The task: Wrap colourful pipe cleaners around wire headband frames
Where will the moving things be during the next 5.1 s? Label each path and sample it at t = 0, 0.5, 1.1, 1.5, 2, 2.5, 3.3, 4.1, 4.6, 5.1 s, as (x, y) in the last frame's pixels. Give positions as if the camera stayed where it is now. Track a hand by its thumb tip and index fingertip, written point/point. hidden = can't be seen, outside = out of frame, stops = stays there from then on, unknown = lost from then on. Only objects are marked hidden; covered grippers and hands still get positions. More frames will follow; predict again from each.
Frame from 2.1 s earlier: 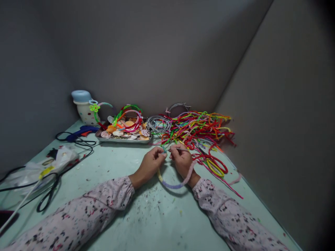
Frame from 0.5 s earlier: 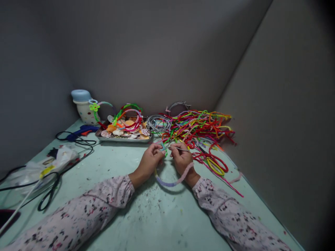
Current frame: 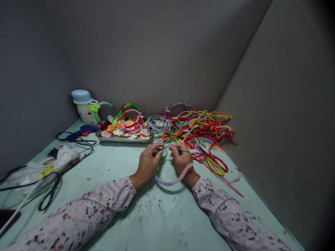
left hand: (164, 151)/(165, 146) (164, 151)/(166, 146) (163, 150)/(166, 147) (163, 150)/(165, 145) (162, 149)/(166, 148) (161, 150)/(164, 148) (162, 151)/(165, 149) (163, 151)/(165, 154) stops

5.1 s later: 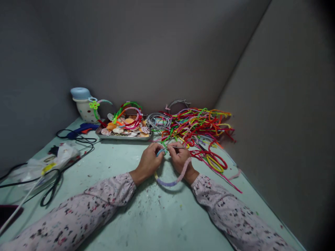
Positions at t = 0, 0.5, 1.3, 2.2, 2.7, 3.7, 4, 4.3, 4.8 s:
headband wrapped in pastel pipe cleaners: (158, 180) (158, 180) (158, 179) (155, 179) (155, 180) (153, 180) (151, 179) (157, 179) (157, 176)

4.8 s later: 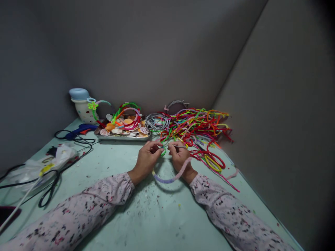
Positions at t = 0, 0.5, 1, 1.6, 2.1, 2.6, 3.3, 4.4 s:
left hand: (163, 149)/(163, 146) (162, 148)/(163, 145) (162, 148)/(164, 147) (161, 148)/(163, 148) (163, 149)/(165, 149) (164, 151)/(165, 153) (165, 152)/(162, 152) (163, 149)/(162, 152)

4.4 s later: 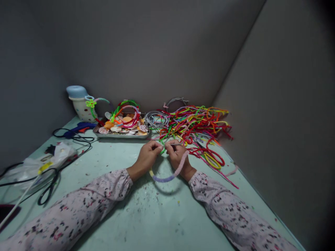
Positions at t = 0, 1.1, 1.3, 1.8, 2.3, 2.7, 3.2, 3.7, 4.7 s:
headband wrapped in pastel pipe cleaners: (153, 176) (157, 176) (160, 168) (151, 155) (150, 141) (156, 132) (162, 124) (165, 124) (164, 122)
left hand: (163, 147)/(161, 150) (162, 147)/(161, 151) (162, 144)/(163, 149) (160, 141)/(159, 147) (153, 134)/(156, 137) (151, 135)/(154, 136) (157, 126)/(159, 133) (159, 127)/(164, 133) (159, 124)/(164, 129)
right hand: (167, 144)/(166, 147) (168, 143)/(167, 146) (175, 139)/(173, 141) (173, 139)/(171, 138) (170, 138)/(169, 146) (176, 134)/(176, 141) (180, 133)/(179, 137) (181, 130)/(181, 135) (182, 131)/(181, 133)

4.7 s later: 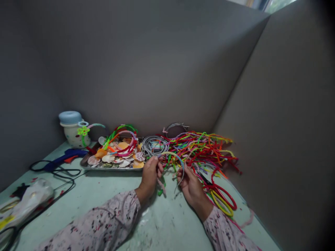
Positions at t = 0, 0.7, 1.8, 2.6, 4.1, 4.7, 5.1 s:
headband wrapped in pastel pipe cleaners: (164, 153) (165, 155) (163, 155) (161, 158) stops
left hand: (158, 156)/(163, 162) (159, 155)/(164, 161) (161, 156)/(162, 162) (166, 159)/(166, 159) stops
right hand: (185, 165)/(183, 167) (186, 166)/(184, 171) (179, 171)/(180, 170) (178, 175)/(176, 176) (180, 174)/(178, 181) (175, 176)/(175, 181) (175, 176)/(176, 184)

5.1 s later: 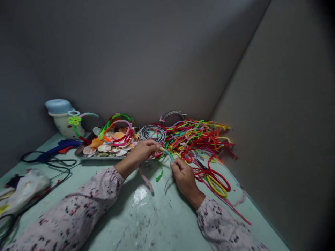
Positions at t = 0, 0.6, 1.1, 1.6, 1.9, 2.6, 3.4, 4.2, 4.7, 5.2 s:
headband wrapped in pastel pipe cleaners: (158, 147) (158, 147) (158, 146) (166, 136) (170, 134) (169, 132) (166, 136) (154, 146) (154, 153) (153, 157)
left hand: (161, 146)/(160, 149) (162, 146)/(161, 149) (161, 146)/(161, 149) (156, 138)/(157, 145) (162, 147)/(159, 152) (159, 144)/(155, 146) (157, 142)/(153, 145) (156, 147)/(154, 149) (156, 155)/(153, 157) (154, 159)/(152, 162)
right hand: (172, 163)/(173, 170) (174, 162)/(174, 170) (173, 162)/(173, 170) (180, 155)/(178, 161) (183, 154)/(180, 159) (177, 158)/(178, 159) (174, 162)/(173, 160) (167, 169)/(165, 168) (171, 162)/(165, 169) (170, 161)/(165, 170)

